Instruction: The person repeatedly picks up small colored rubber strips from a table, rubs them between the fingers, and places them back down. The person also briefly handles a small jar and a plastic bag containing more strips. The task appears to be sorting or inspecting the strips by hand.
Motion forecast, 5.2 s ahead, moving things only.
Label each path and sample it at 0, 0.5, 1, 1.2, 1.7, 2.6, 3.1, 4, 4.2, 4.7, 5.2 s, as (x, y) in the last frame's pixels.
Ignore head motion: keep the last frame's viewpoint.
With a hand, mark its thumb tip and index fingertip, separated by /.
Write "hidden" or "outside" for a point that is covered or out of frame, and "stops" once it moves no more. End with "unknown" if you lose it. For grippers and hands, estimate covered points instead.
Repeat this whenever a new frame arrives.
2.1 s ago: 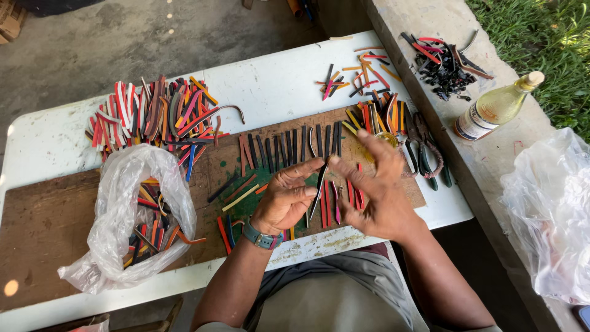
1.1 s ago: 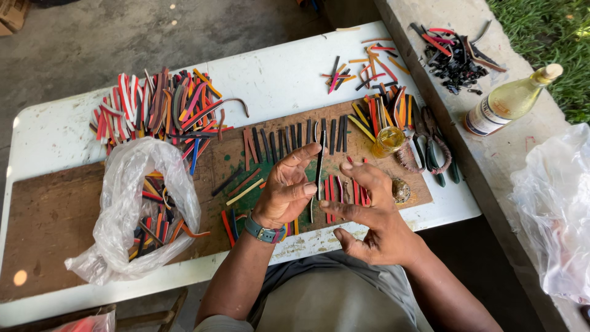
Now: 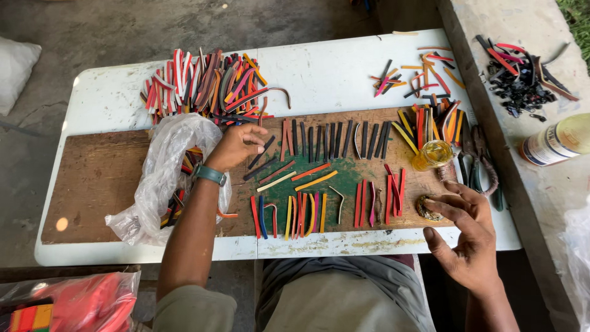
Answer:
blue rubber strip: (238, 138) (236, 135) (234, 134) (239, 134) (299, 142) (362, 190) (366, 188) (358, 182) (370, 188) (375, 195) (371, 188)
left hand: (260, 149)/(265, 133) (246, 144)/(247, 135) (232, 141)/(227, 138) (228, 140)/(227, 140) (297, 149)/(297, 130) (350, 191)/(359, 160) (353, 190)/(363, 161) (342, 196)/(351, 164) (351, 201)/(362, 169) (357, 203)/(370, 170) (352, 198)/(361, 169)
right hand: (425, 229)/(430, 205) (426, 222)/(433, 202) (438, 171)/(454, 155) (440, 169)/(445, 156) (439, 167)/(443, 157) (384, 206)/(381, 165) (378, 220)/(373, 184) (438, 171)/(438, 157) (417, 222)/(416, 177) (395, 229)/(384, 192) (401, 212)/(413, 162)

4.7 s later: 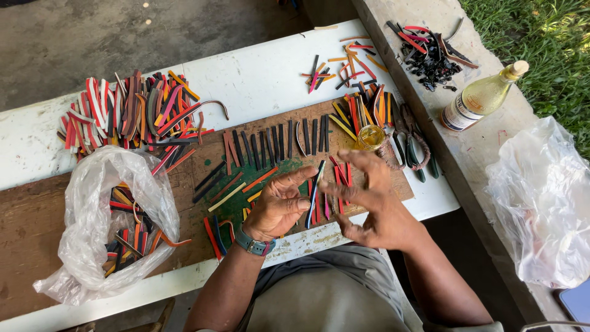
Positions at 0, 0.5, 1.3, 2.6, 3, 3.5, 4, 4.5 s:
blue rubber strip: (314, 194) (310, 188) (312, 189) (307, 179) (302, 177) (291, 169) (297, 166) (303, 175)
left hand: (306, 203)/(313, 169) (301, 199)/(304, 170) (304, 201)/(307, 169) (301, 198)/(302, 162) (299, 194)/(298, 160) (292, 195)/(289, 168) (294, 191)/(293, 162) (299, 200)/(301, 170)
right hand: (343, 222)/(323, 189) (345, 205)/(344, 156) (335, 198)/(330, 160) (332, 197)/(323, 167) (332, 209)/(316, 193) (377, 151)/(379, 143) (334, 241)/(315, 214) (329, 229)/(315, 208)

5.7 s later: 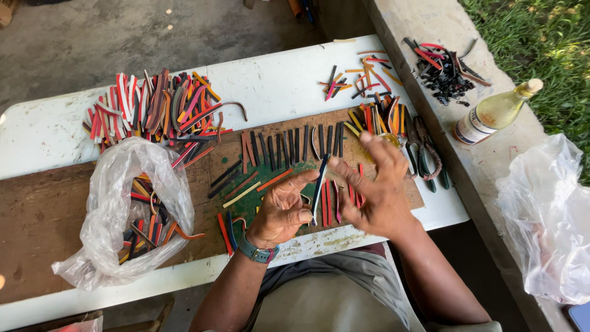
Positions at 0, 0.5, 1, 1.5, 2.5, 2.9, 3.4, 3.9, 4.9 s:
blue rubber strip: (319, 185) (313, 186) (225, 160) (231, 162) stops
rust-orange rubber strip: (199, 157) (199, 157) (204, 154) (207, 152) (198, 145) (280, 154) (339, 194) stops
left hand: (308, 217)/(313, 175) (302, 211)/(306, 169) (215, 171)/(217, 154) (201, 165)/(200, 157) (196, 146)/(193, 145) (278, 155)/(277, 144) (329, 192)/(333, 165) (332, 192)/(336, 166) (328, 190)/(331, 164)
right hand: (343, 196)/(335, 164) (336, 226)/(319, 197) (373, 214)/(375, 185) (377, 215)/(379, 190) (395, 168)/(377, 152) (419, 173)/(413, 155) (367, 217)/(352, 169) (370, 213)/(355, 175) (359, 216)/(348, 183)

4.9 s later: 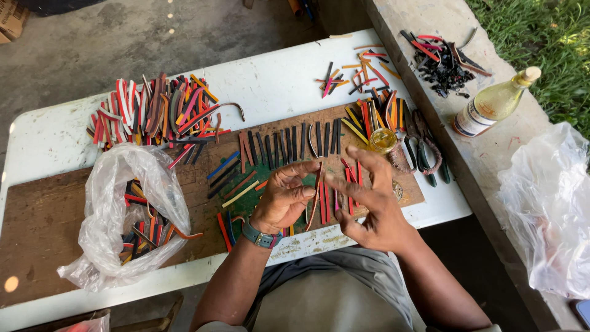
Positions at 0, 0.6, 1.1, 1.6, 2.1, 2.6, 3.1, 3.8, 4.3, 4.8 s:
rust-orange rubber strip: (316, 196) (319, 179) (316, 174) (310, 170) (317, 174) (310, 173) (314, 172) (319, 189) (216, 156) (215, 165)
left hand: (310, 192)/(312, 166) (315, 189)/(316, 156) (315, 196)/(313, 150) (310, 195)/(307, 142) (313, 205)/(316, 149) (307, 196)/(310, 146) (311, 194)/(314, 146) (314, 209)/(319, 156) (212, 173)/(203, 144) (209, 169)/(208, 154)
right hand: (339, 218)/(324, 185) (338, 227)/(324, 189) (337, 224)/(327, 192) (331, 227)/(322, 201) (334, 221)/(324, 197) (387, 157)/(383, 144) (349, 222)/(336, 182) (342, 204)/(331, 171) (397, 194)/(416, 153) (395, 201)/(403, 167)

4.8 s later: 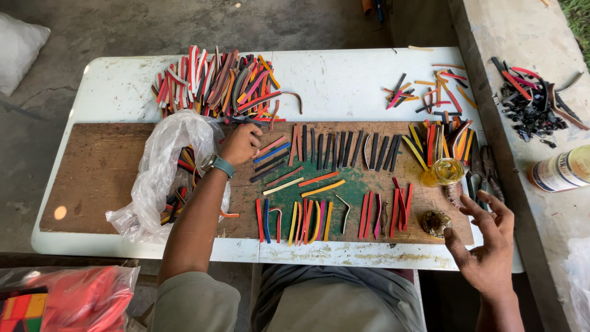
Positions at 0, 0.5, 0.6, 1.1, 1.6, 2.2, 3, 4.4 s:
dark gray rubber strip: hidden hidden hidden hidden hidden (233, 116) (356, 163) (363, 195)
left hand: (256, 150)/(259, 135) (228, 134)/(228, 127) (240, 136)/(239, 131) (246, 138)/(244, 138) (248, 137)/(246, 137) (238, 114)/(234, 109) (352, 178)/(355, 155) (357, 201)/(371, 172)
right hand: (446, 231)/(464, 199) (441, 227)/(456, 197) (440, 226)/(456, 196) (441, 191)/(447, 173) (444, 198)/(434, 174) (456, 209)/(451, 185) (400, 220)/(404, 178) (386, 216)/(391, 173)

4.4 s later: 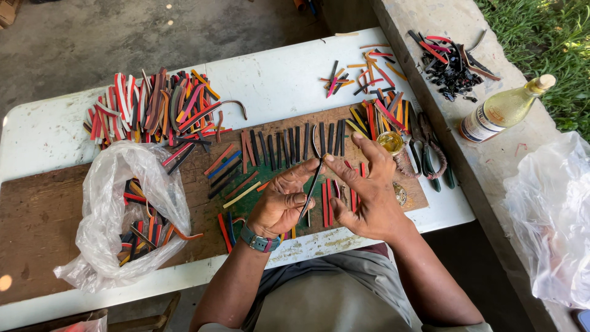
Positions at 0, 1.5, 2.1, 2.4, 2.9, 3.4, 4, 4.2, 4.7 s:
dark gray rubber strip: (312, 188) (313, 185) (326, 190) (327, 188) (328, 183) (325, 183) (324, 187) (324, 183) (320, 178)
left hand: (306, 196)/(315, 164) (308, 200)/(313, 163) (318, 206)/(327, 166) (319, 204)/(329, 164) (318, 196)/(327, 160) (316, 197)/(325, 160) (315, 199)/(326, 163) (315, 197)/(325, 162) (313, 191)/(321, 159)
right hand: (335, 204)/(329, 162) (380, 218)/(365, 172) (362, 238)/(338, 189) (354, 238)/(337, 194) (352, 239)/(333, 208) (353, 238)/(340, 208) (353, 219)/(350, 175) (344, 225)/(336, 181) (349, 239)/(340, 210)

